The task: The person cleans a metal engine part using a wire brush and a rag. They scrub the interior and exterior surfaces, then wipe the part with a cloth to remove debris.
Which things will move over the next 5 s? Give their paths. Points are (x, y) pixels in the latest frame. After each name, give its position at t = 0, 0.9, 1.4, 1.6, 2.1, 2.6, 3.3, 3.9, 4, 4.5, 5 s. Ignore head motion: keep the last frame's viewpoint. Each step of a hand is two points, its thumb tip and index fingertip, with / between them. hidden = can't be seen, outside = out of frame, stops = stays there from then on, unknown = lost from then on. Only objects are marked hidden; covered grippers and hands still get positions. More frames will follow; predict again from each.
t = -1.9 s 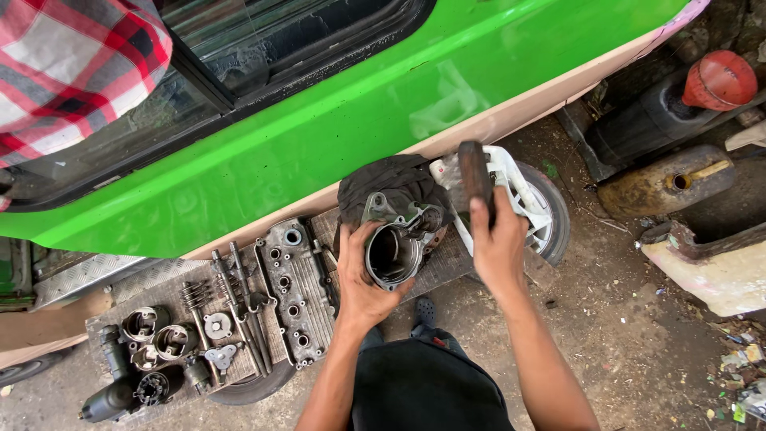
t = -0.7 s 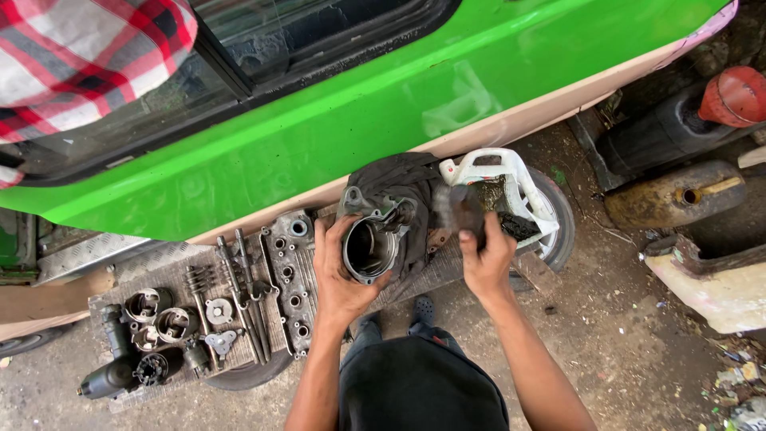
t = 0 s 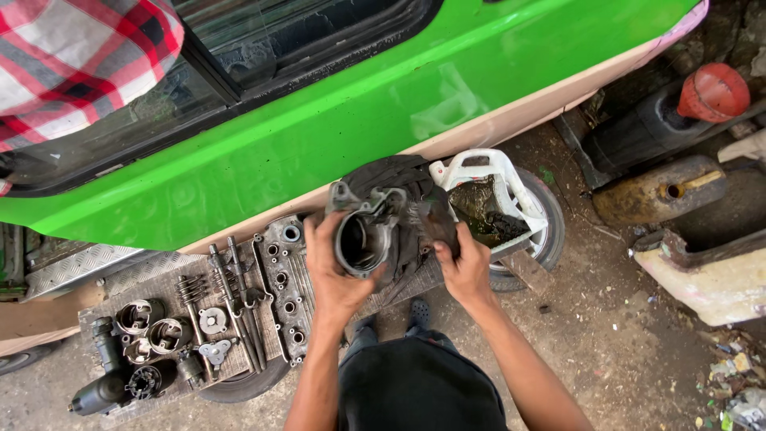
gray metal engine housing: (367, 231) (364, 232) (360, 236) (382, 239) (376, 234) (388, 239) (383, 238) stops
wooden wire brush: (438, 223) (452, 216) (452, 216) (434, 209) (428, 221) (451, 191) (478, 210) (436, 226) (449, 214) (452, 209) (448, 228)
left hand: (382, 264)/(347, 212) (380, 262)/(342, 213) (380, 270)/(338, 219) (396, 271)/(364, 219) (396, 268)/(365, 215) (400, 282)/(374, 224) (395, 276)/(369, 206) (377, 266)/(376, 242) (380, 272)/(372, 238) (382, 276)/(364, 220) (384, 271)/(366, 213)
right hand: (437, 235)/(445, 234) (459, 232)/(458, 233) (457, 237)/(455, 241) (446, 224)/(450, 225) (437, 224)/(441, 226) (452, 215)/(456, 215) (486, 233)/(477, 215) (445, 240)/(444, 236) (454, 236)/(452, 226) stops

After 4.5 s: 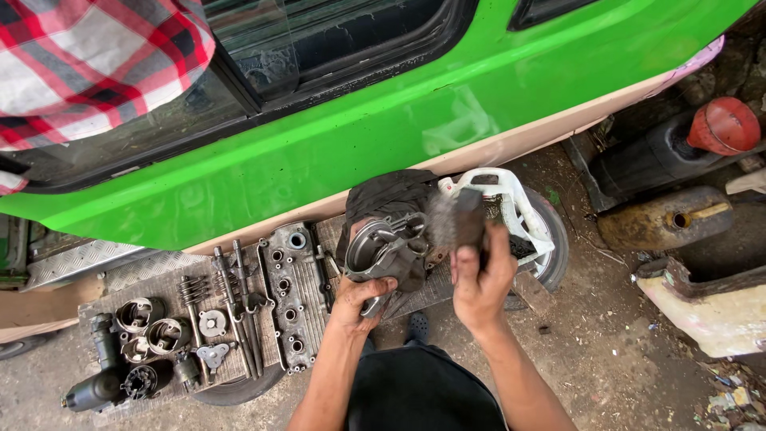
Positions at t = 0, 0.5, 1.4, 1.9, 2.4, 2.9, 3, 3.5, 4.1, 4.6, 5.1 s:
gray metal engine housing: (388, 249) (389, 248) (426, 246) (425, 250) (417, 253) (409, 252) (410, 253) (402, 249) (394, 242) (403, 247) (421, 250)
wooden wire brush: (462, 223) (457, 241) (500, 235) (483, 239) (467, 251) (462, 254) (456, 249) (469, 232) (436, 225) (430, 220) (437, 204)
left hand: (388, 286)/(372, 229) (390, 281)/(375, 222) (436, 291)/(412, 209) (431, 289)/(417, 224) (408, 268)/(399, 219) (387, 272)/(393, 220) (385, 274)/(393, 222) (376, 271)/(383, 220) (372, 259)/(377, 209) (382, 273)/(385, 221) (388, 273)/(400, 228)
right hand: (467, 253)/(465, 237) (462, 255)/(460, 236) (503, 251)/(490, 247) (487, 260)/(478, 250) (470, 261)/(464, 251) (464, 265)/(458, 244) (463, 250)/(455, 245) (468, 237)/(476, 225) (433, 237)/(445, 222) (426, 233)/(439, 213) (434, 222)/(447, 209)

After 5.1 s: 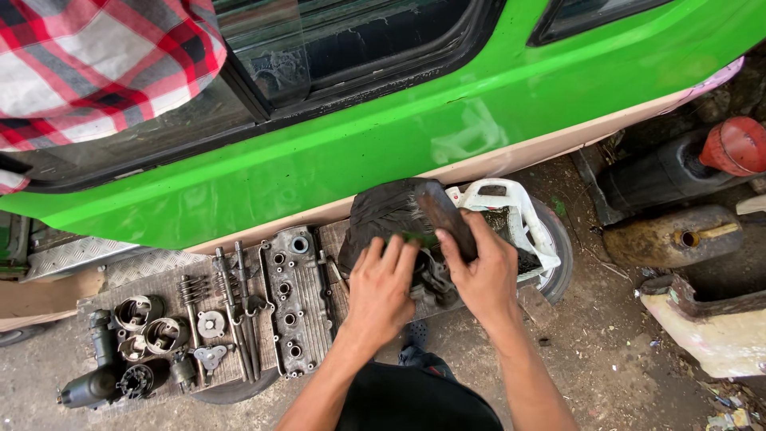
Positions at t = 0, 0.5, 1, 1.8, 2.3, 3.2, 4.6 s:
gray metal engine housing: (426, 266) (410, 255) (427, 267) (422, 264) (419, 263) (407, 255) (434, 280)
wooden wire brush: (444, 219) (457, 257) (462, 247) (462, 251) (458, 241) (457, 222) (505, 241)
left hand: (391, 287)/(405, 242) (382, 275)/(393, 223) (396, 294)/(413, 239) (397, 289)/(409, 237) (393, 285)/(403, 234) (386, 283)/(384, 231) (405, 272)/(409, 240)
right hand: (440, 237)/(455, 224) (449, 264)/(467, 242) (456, 259)/(473, 241) (457, 263)/(473, 242) (455, 258)/(471, 241) (457, 235)/(467, 223) (482, 294)/(491, 222)

